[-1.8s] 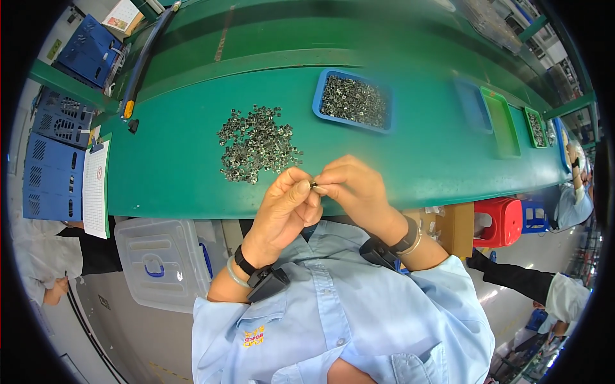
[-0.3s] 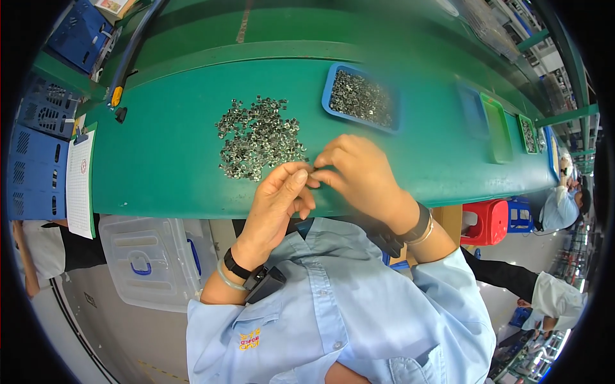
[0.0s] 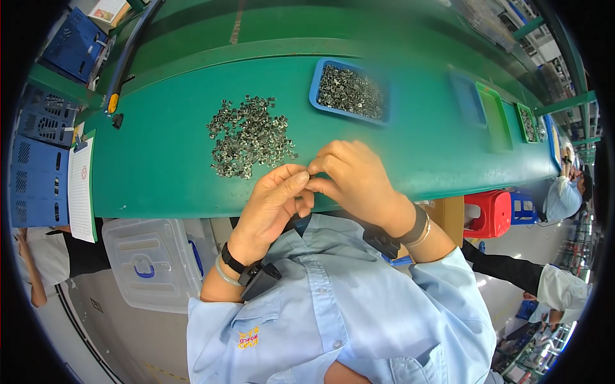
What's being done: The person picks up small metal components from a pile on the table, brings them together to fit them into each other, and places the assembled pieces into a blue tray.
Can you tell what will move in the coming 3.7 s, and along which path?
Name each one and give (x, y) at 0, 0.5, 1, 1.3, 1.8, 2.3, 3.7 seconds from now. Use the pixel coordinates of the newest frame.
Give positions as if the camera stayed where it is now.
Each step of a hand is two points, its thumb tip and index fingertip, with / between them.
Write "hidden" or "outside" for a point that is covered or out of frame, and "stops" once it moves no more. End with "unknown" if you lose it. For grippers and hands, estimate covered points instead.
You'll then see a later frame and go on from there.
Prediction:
small metal component: (308, 173) (307, 176) (307, 180) (307, 179) (309, 179) (314, 185) hidden
left hand: (301, 172)/(311, 174) (297, 172)/(307, 177) (298, 176)/(305, 176) (298, 176)/(305, 177) (301, 176)/(307, 177) (300, 178)/(310, 182) (275, 168)/(284, 158)
right hand: (312, 186)/(316, 172) (314, 182)/(315, 173) (313, 184)/(315, 176) (313, 185)/(315, 177) (315, 185)/(317, 177) (319, 188)/(322, 181) (309, 129)/(299, 122)

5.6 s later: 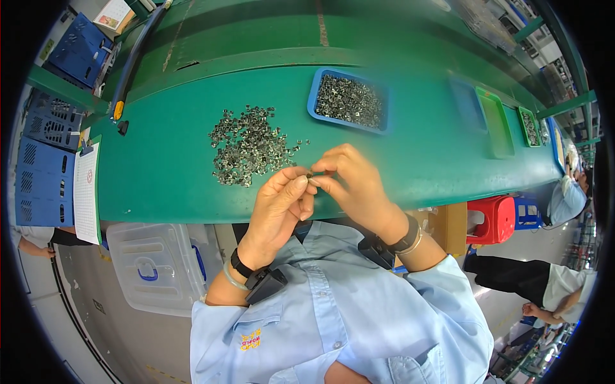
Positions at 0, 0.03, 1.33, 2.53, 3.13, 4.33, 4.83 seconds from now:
small metal component: (309, 176) (310, 175) (308, 178) (314, 183) (312, 189) hidden hidden
small metal component: (307, 142) (307, 142) (307, 142) (307, 142) (307, 142) (309, 175) (312, 180)
left hand: (296, 176)/(305, 171) (297, 176)/(306, 171) (300, 181)/(306, 178) (299, 178)/(306, 185) (300, 182)/(305, 187) (299, 174)/(310, 177) (301, 177)/(311, 182)
right hand: (316, 180)/(318, 169) (317, 179)/(318, 169) (318, 183)/(317, 174) (319, 188)/(320, 179) (318, 191)/(317, 183) (316, 176)/(311, 171) (318, 183)/(318, 176)

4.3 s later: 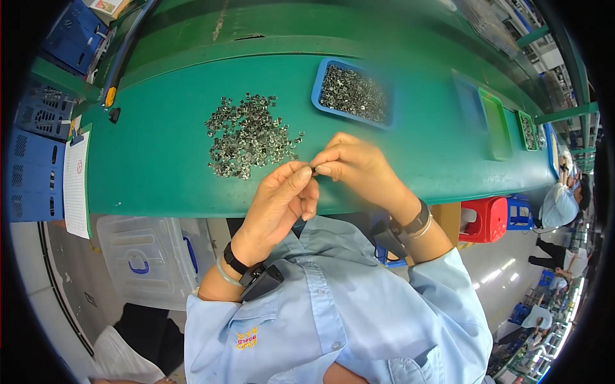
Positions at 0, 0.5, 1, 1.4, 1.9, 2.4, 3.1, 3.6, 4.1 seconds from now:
small metal component: (313, 170) (316, 176) (314, 177) (315, 179) (318, 179) (319, 189) (356, 116) hidden hidden
small metal component: (302, 134) (302, 134) (302, 134) (302, 134) (302, 134) (302, 134) (302, 134) (301, 134) (315, 169)
left hand: (302, 169)/(313, 172) (305, 172)/(314, 177) (305, 173)/(314, 178) (305, 175)/(310, 177) (308, 175)/(312, 181) (304, 182)/(311, 188) (300, 172)/(306, 179) (293, 174)/(302, 180) (304, 167)/(318, 170)
right hand: (320, 171)/(315, 166) (321, 178)/(321, 171) (320, 181)/(324, 173) (322, 184)/(326, 177) (325, 184)/(328, 177) (323, 193)/(325, 186) (359, 122)/(359, 116) (307, 138)/(309, 131) (321, 172)/(315, 166)

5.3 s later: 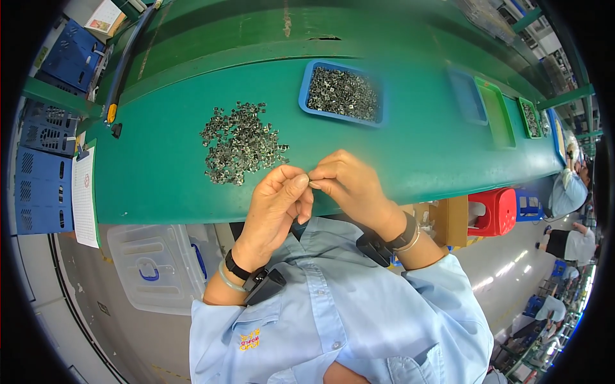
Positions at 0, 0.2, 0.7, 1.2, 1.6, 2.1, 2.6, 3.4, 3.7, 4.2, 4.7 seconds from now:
small metal component: (308, 180) (309, 181) (309, 183) (310, 194) (311, 194) (354, 104) hidden hidden hidden hidden hidden
small metal component: (286, 147) (286, 147) (286, 147) (286, 147) (286, 147) (286, 147) (291, 146) (301, 164) (301, 169) (303, 181) (307, 182)
left hand: (300, 175)/(306, 178) (299, 176)/(305, 179) (298, 176)/(302, 183) (297, 188)/(303, 193) (301, 188)/(304, 193) (287, 183)/(292, 183) (285, 180)/(292, 181) (289, 159)/(302, 168) (290, 162)/(304, 170) (294, 175)/(300, 177) (298, 178)/(302, 183)

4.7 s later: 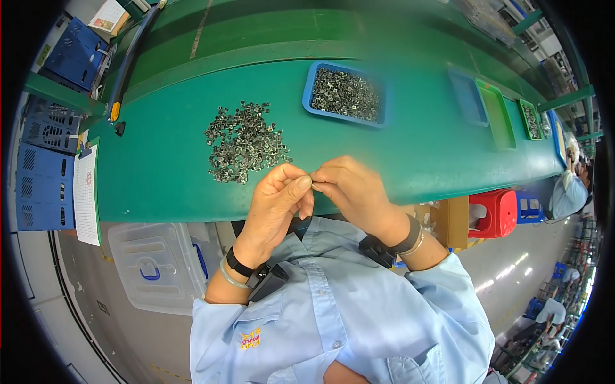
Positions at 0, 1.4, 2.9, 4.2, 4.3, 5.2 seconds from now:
small metal component: (311, 180) (349, 107) hidden hidden hidden hidden
left hand: (302, 177)/(305, 182) (275, 183)/(284, 173) (292, 179)/(304, 181) (294, 183)/(301, 188) stops
right hand: (318, 186)/(317, 177) (354, 116)/(357, 108) (313, 187)/(316, 178) (312, 192)/(313, 183) stops

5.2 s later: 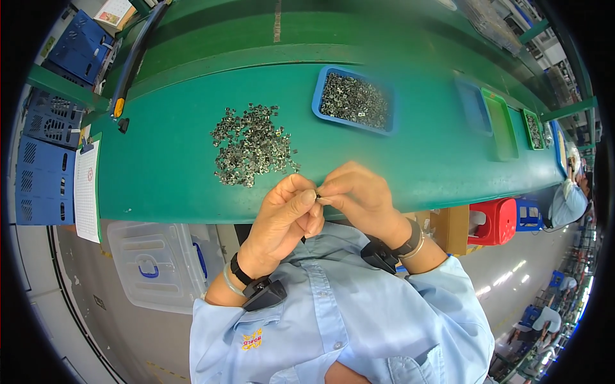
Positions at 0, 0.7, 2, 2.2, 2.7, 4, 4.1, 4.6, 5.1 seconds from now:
small metal component: hidden hidden (295, 167) (295, 165) (304, 177) (321, 188) (321, 187) (321, 200) (328, 177)
left hand: (305, 189)/(310, 195) (305, 186)/(310, 194) (283, 196)/(294, 185) (281, 188)/(290, 172) (298, 179)/(307, 179) (310, 185)/(312, 187) (308, 185)/(312, 187) (307, 193)/(312, 199) (307, 186)/(315, 188)
right hand: (320, 201)/(323, 193) (321, 196)/(323, 189) (338, 141)/(335, 130) (306, 169)/(303, 160) (314, 187)/(311, 175) (325, 191)/(325, 184) (325, 191)/(326, 184) (323, 203)/(324, 196) (336, 175)/(336, 169)

